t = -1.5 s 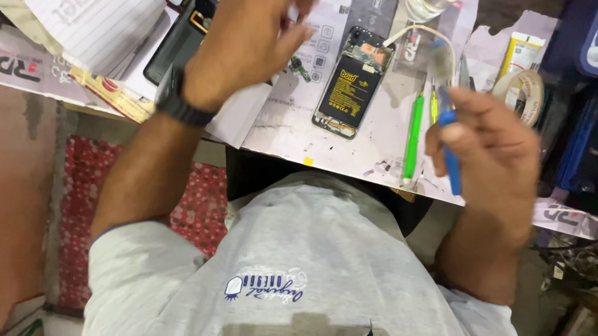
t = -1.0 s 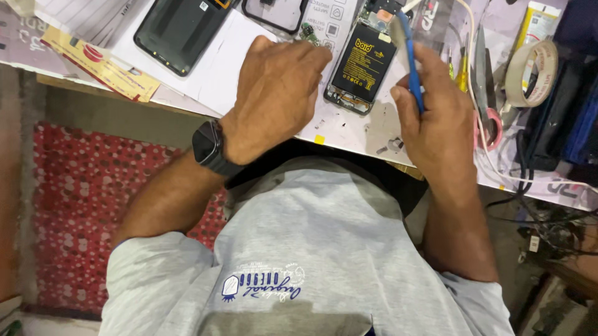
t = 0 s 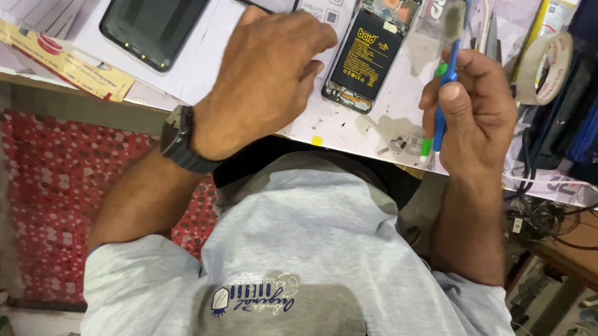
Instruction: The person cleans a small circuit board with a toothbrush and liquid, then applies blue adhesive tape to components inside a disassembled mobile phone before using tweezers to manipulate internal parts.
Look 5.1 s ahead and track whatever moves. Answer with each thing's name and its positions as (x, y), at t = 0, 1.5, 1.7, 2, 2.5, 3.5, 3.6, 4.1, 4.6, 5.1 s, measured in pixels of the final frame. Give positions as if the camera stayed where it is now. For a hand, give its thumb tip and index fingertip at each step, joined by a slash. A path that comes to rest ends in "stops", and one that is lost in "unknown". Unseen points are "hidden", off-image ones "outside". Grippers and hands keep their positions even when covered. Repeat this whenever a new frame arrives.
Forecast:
blue toothbrush: (449, 77) (445, 60) (412, 87) (408, 93) (409, 93) (382, 70) (380, 73) (387, 73) (384, 86) (388, 82)
left hand: (313, 67)/(326, 49) (325, 78)/(334, 60) (328, 77)/(335, 70) (325, 75)/(327, 73) (330, 64)/(330, 63) (331, 58)/(330, 62) (331, 58)/(328, 62) (329, 64)/(330, 64) (333, 68)/(334, 64) (337, 69)/(338, 58)
right hand: (450, 86)/(446, 65) (445, 73)/(441, 51) (404, 98)/(412, 69) (415, 105)/(413, 82) (415, 92)/(416, 86) (404, 62)/(390, 66) (398, 61)/(387, 66) (405, 65)/(391, 71) (400, 80)/(389, 83) (397, 77)/(388, 78)

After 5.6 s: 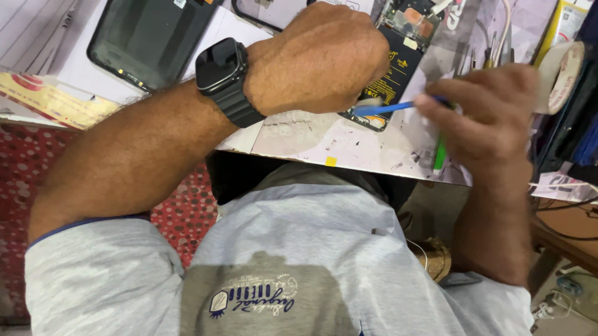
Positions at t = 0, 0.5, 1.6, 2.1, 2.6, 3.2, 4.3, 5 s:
blue toothbrush: (411, 104) (407, 99) (404, 106) (396, 106) (395, 105) (400, 109) (396, 103) (402, 101)
left hand: (353, 79)/(358, 75) (356, 80)/(358, 75) (353, 75)/(354, 77) (353, 75)/(353, 77) (353, 73)/(358, 78) (350, 71)/(357, 76) stops
right hand: (427, 97)/(418, 100) (419, 92)/(411, 96) (419, 101)/(403, 100) (415, 104)/(403, 101) (416, 111)/(406, 103) stops

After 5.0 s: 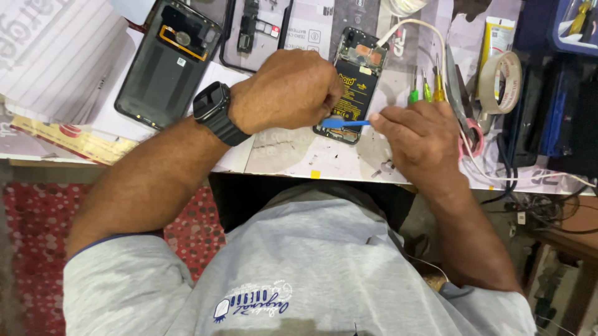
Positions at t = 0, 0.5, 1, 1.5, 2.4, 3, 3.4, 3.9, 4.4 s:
blue toothbrush: (370, 122) (409, 123) (394, 111) (400, 114) (371, 107) (365, 117) (368, 115) (374, 114) (383, 117)
small green circuit board: hidden hidden (291, 81) (290, 86) (290, 100) (294, 106) (296, 106) (301, 109) (307, 108)
left hand: (320, 106)/(327, 109) (302, 68)/(310, 64) (278, 69)/(284, 68) (279, 71)/(281, 71) (292, 100)/(283, 104) (294, 101)/(281, 112) (296, 102)/(284, 115) (307, 101)/(291, 110) (311, 98)/(297, 111)
right hand: (389, 127)/(375, 121) (414, 127)/(418, 119) (396, 117)/(403, 107) (399, 123)/(406, 111) (377, 119)/(382, 106) (371, 124)/(377, 115) (369, 126)/(375, 119) (382, 122)/(389, 116) (383, 122)/(393, 116)

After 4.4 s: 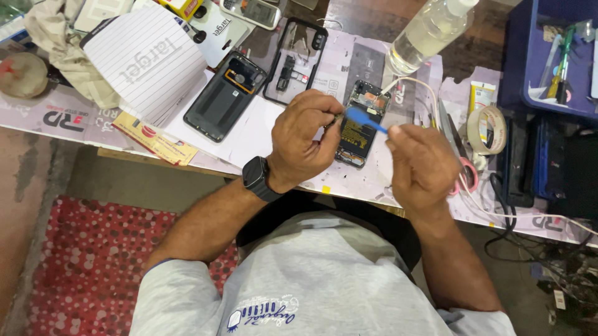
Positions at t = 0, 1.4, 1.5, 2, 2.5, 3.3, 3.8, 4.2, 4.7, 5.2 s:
blue toothbrush: (385, 131) (382, 128) (382, 130) (383, 132) (391, 127) (382, 130) (390, 129) (396, 126) (397, 138) (431, 142)
small green circuit board: (334, 120) (333, 116) (335, 120) (335, 120) (339, 115) (335, 118) (342, 112) (332, 117) (321, 122) (318, 130)
left hand: (336, 117)/(327, 118) (333, 118)/(327, 117) (333, 118)/(329, 116) (336, 119)/(331, 117) (334, 117)/(328, 116) (333, 117)/(328, 116) (332, 117)/(335, 116) (333, 126)/(337, 126) (329, 125)/(320, 124) (317, 134)/(315, 129)
right hand: (386, 137)/(391, 127) (384, 137)/(388, 129) (387, 136)/(390, 128) (387, 137)/(390, 128) (391, 137)/(395, 128) (385, 137)/(390, 127) (394, 139)/(397, 128) (403, 145)/(399, 133) (410, 149)/(408, 138) (434, 155)/(438, 146)

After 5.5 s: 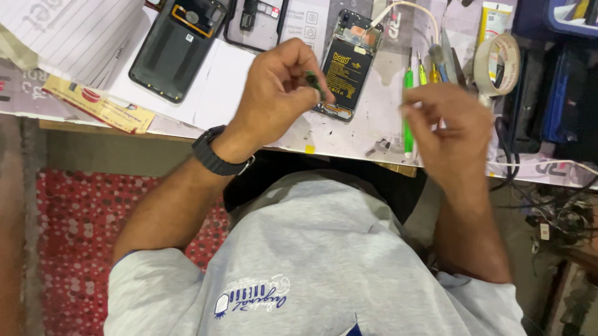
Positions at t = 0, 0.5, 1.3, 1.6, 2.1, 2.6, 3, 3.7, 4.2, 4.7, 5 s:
small green circuit board: (315, 86) (343, 97) (350, 95) (350, 98) (351, 97) (350, 96) (352, 95) (347, 100) (336, 100) (301, 110) (313, 115)
left hand: (316, 91)/(316, 80) (343, 102)/(341, 89) (343, 99)/(349, 82) (345, 98)/(353, 81) (342, 102)/(351, 74) (334, 97)/(348, 75) (332, 90)/(350, 76) (331, 94)/(342, 79) (322, 94)/(327, 76) (289, 100)/(290, 89) (303, 106)/(302, 102)
right hand: (404, 106)/(411, 93) (349, 111)/(358, 99) (361, 109)/(368, 97) (353, 118)/(366, 87) (357, 117)/(368, 87) (356, 117)/(367, 89) (356, 116)/(367, 91) (356, 110)/(358, 110) (356, 110)/(363, 100) (338, 106)/(338, 97) (331, 121)/(334, 99)

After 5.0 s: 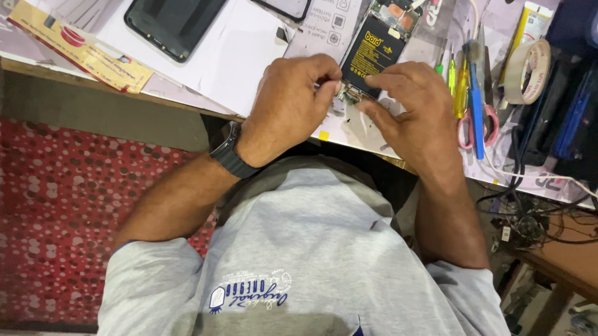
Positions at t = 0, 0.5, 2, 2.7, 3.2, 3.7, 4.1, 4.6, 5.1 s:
small green circuit board: (346, 95) (359, 91) (350, 84) (356, 68) (359, 64) (357, 66) (358, 70) (357, 74) (353, 73)
green utility knife: (439, 69) (439, 69) (439, 69) (450, 80) (437, 98) (445, 95) stops
white cable: (475, 26) (475, 26) (475, 26) (475, 26) (475, 26) (475, 26) (475, 26) (475, 26) (518, 55)
left hand: (336, 83)/(335, 78) (358, 78)/(354, 71) (340, 78)/(348, 62) (344, 67)/(350, 52) (346, 63)/(349, 52) (343, 64)/(350, 50) (343, 70)/(351, 53) (342, 71)/(350, 56) (340, 72)/(347, 57)
right hand: (362, 105)/(374, 81) (369, 99)/(376, 90) (462, 82)/(468, 75) (436, 99)/(457, 74) (442, 111)/(436, 90) (505, 97)/(521, 72) (491, 94)/(496, 83) (490, 91)/(503, 73) (506, 91)/(505, 80)

